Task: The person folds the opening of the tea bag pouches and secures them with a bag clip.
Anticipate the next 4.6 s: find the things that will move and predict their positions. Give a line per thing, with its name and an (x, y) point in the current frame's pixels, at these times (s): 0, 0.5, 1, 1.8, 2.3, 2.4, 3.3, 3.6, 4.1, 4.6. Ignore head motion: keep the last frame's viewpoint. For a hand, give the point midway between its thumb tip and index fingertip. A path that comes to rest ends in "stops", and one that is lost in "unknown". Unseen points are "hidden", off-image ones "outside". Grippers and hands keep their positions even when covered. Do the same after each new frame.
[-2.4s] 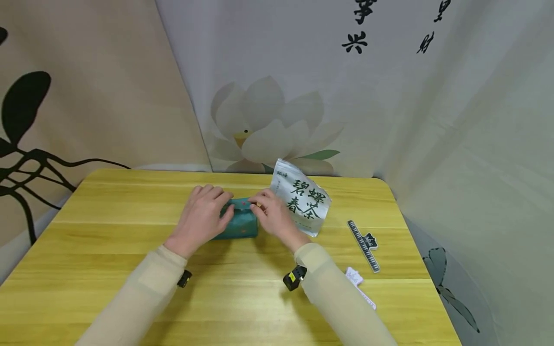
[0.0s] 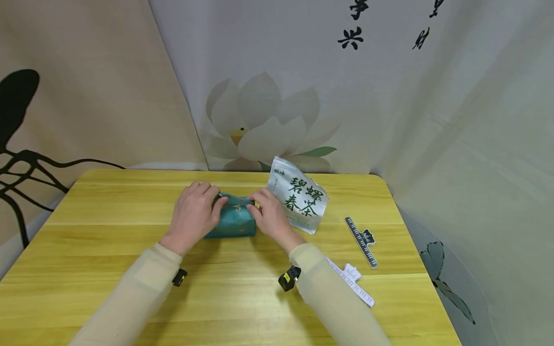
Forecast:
right hand: (242, 203) (242, 203) (242, 204) (241, 203) (246, 205) (248, 206) (253, 219) (259, 221) (273, 224) (286, 233)

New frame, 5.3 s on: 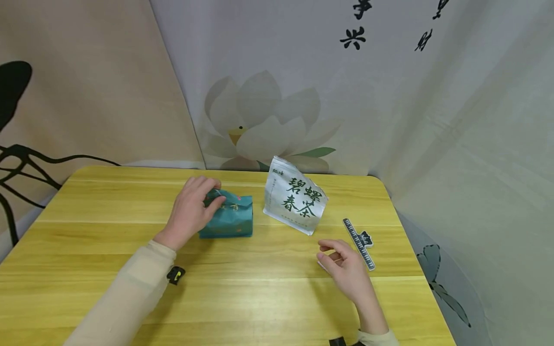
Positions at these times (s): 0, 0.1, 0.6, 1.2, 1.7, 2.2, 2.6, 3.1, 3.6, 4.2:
lavender bag clip: (322, 264) (322, 264) (322, 264) (322, 264) (322, 264) (322, 264) (346, 279) (346, 278) (341, 271) (336, 263)
right hand: (312, 249) (316, 250) (331, 257) (337, 262) (341, 264) (342, 270) (341, 272) (339, 273) (333, 268) (327, 258)

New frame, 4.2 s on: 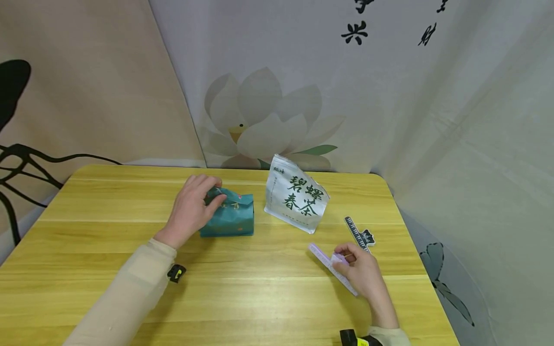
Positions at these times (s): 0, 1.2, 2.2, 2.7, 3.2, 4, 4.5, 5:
lavender bag clip: (335, 266) (320, 255) (313, 247) (308, 244) (301, 239) (289, 227) (285, 219) (280, 214)
right hand: (329, 257) (316, 248) (308, 241) (303, 239) (297, 235) (286, 226) (282, 218) (276, 214)

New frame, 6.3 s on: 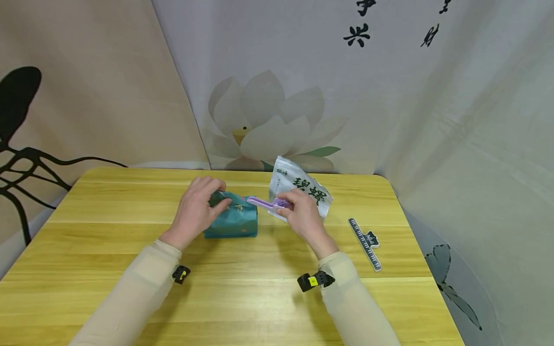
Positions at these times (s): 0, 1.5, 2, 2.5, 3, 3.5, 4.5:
lavender bag clip: (275, 207) (270, 204) (268, 204) (264, 204) (261, 203) (257, 202) (253, 201)
right hand: (271, 205) (266, 203) (263, 202) (260, 201) (257, 201) (254, 200) (250, 198)

